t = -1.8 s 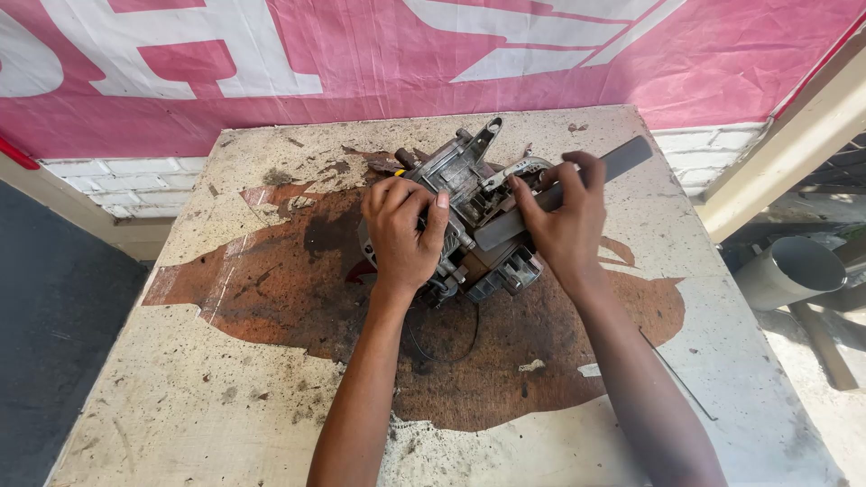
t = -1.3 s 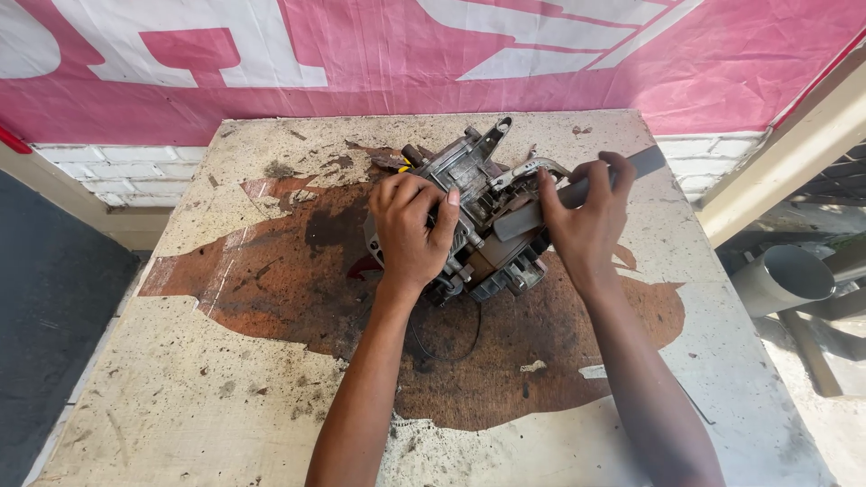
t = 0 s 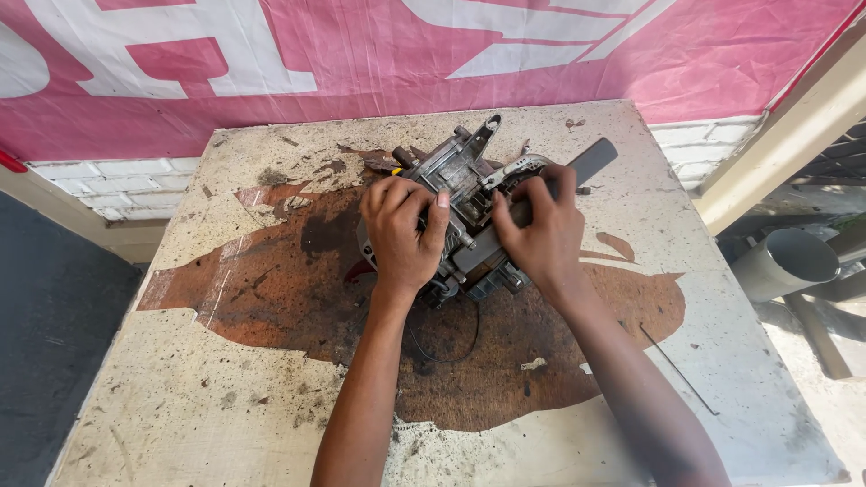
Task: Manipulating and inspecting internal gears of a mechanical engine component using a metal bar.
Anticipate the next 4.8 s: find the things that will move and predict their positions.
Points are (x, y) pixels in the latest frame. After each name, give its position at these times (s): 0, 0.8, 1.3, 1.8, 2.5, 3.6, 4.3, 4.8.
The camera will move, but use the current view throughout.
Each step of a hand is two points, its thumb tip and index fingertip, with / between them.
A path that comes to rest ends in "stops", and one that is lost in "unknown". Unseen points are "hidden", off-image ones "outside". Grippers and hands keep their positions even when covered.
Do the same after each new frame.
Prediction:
flat dark gray metal bar: (534, 206) (576, 186) (577, 181) (569, 181) (542, 196) (578, 184) (606, 173) (567, 187)
right hand: (494, 196)/(517, 199) (542, 176)/(563, 181) (541, 175)/(560, 179) (532, 173)/(551, 180) (504, 189)/(522, 194) (558, 170)/(568, 175) (583, 161)/(592, 165) (541, 175)/(556, 179)

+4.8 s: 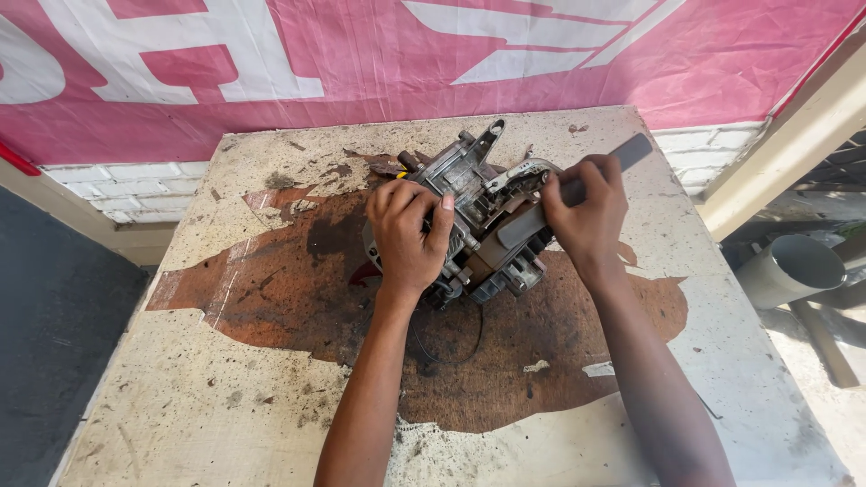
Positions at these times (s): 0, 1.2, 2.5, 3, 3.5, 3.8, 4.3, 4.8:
flat dark gray metal bar: (574, 192) (589, 185) (572, 194) (565, 192) (565, 195) (553, 209) (593, 191) (567, 199)
right hand: (549, 180)/(563, 184) (561, 168)/(577, 177) (538, 176)/(553, 186) (527, 180)/(546, 186) (525, 181)/(542, 188) (520, 195)/(527, 204) (552, 175)/(564, 183) (521, 190)/(534, 194)

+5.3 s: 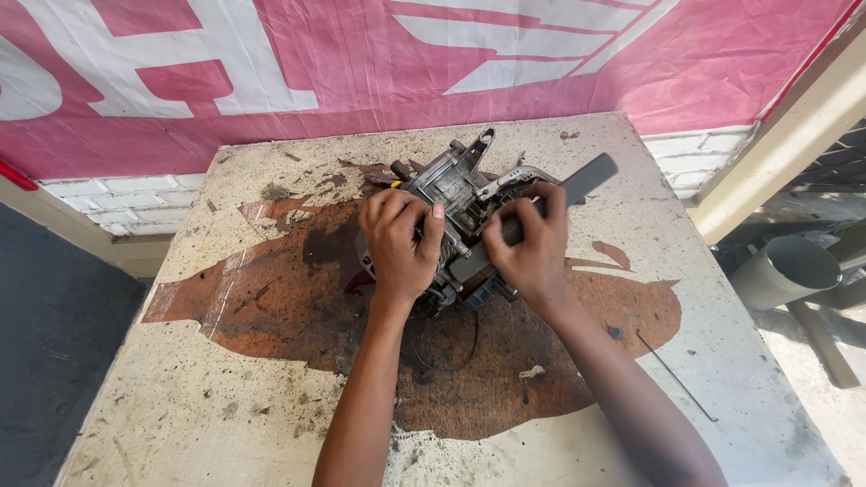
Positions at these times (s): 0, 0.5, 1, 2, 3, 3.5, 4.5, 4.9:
flat dark gray metal bar: (533, 218) (534, 213) (552, 205) (559, 200) (557, 207) (546, 215) (535, 215) (536, 216)
right hand: (493, 216)/(503, 217) (492, 208)/(505, 213) (513, 192)/(521, 201) (524, 191)/(532, 198) (521, 198)/(529, 200) (510, 202)/(515, 202) (501, 217)/(501, 207) (505, 218)/(502, 211)

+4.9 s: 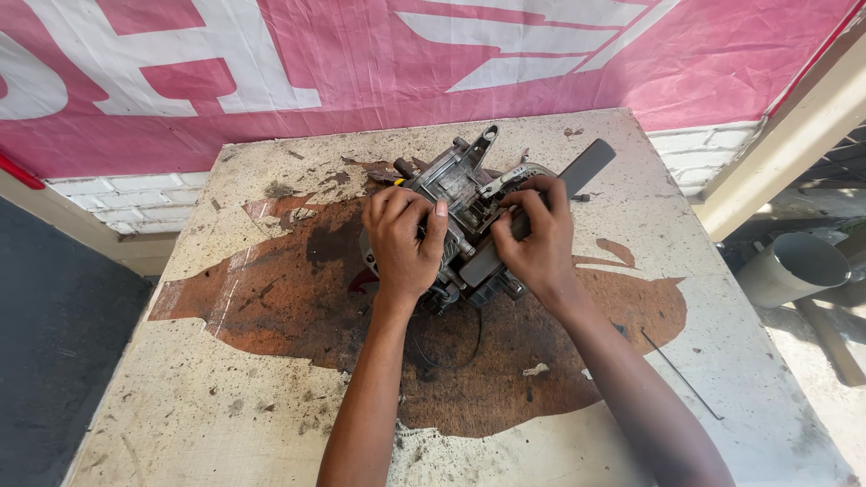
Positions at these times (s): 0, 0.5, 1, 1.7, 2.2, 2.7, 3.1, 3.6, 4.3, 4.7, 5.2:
right hand: (507, 214)/(504, 207) (507, 213)/(504, 204) (510, 211)/(507, 199) (515, 209)/(515, 201) (501, 221)/(501, 212) (500, 225)/(501, 215) (500, 223)/(496, 217) (511, 214)/(510, 207) (513, 210)/(513, 206) (523, 205)/(522, 198) (515, 207)/(516, 202)

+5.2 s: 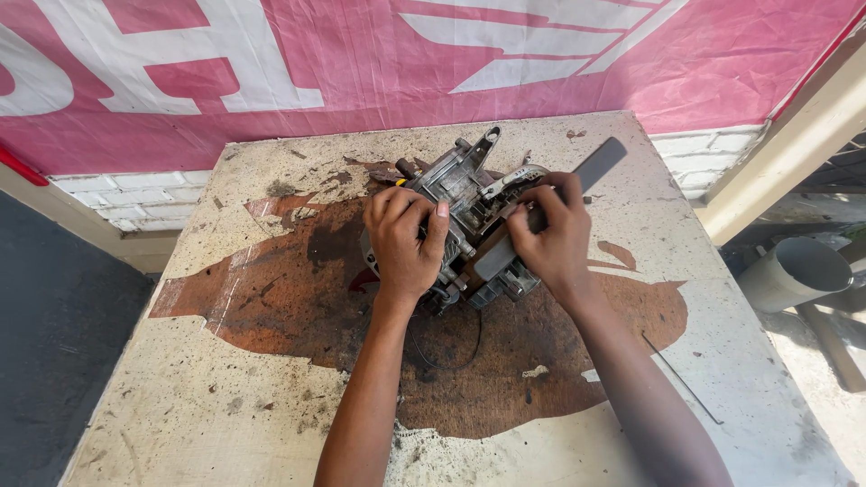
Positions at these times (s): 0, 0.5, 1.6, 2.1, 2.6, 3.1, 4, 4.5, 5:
right hand: (517, 208)/(518, 204) (507, 217)/(511, 210) (537, 208)/(538, 200) (527, 212)/(530, 206) (516, 220)/(518, 215) (520, 216)/(521, 209) (534, 207)/(538, 202) (538, 207)/(541, 202) (525, 215)/(528, 210)

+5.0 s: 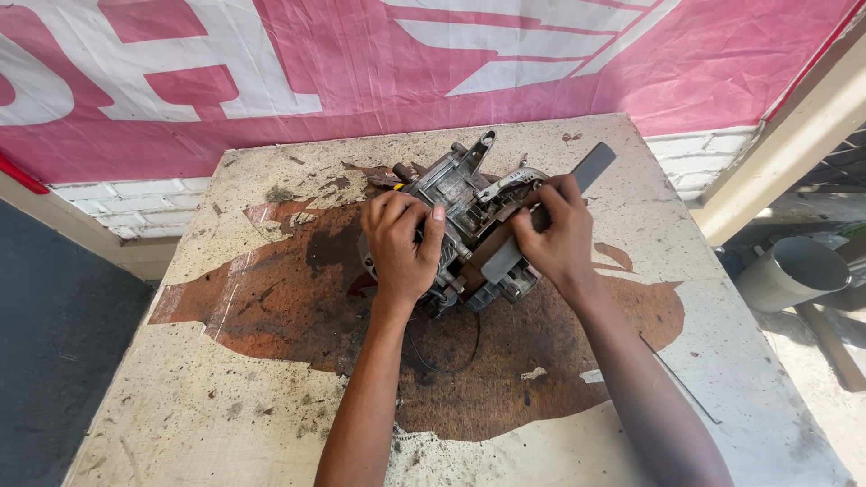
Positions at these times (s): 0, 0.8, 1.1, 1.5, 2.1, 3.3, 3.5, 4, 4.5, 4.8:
right hand: (522, 215)/(524, 210) (532, 207)/(535, 202) (529, 207)/(532, 202) (526, 207)/(527, 202) (525, 210)/(528, 206) (535, 204)/(543, 203) (515, 217)/(521, 217) (517, 213)/(524, 210) (535, 205)/(543, 203) (515, 213)/(522, 210)

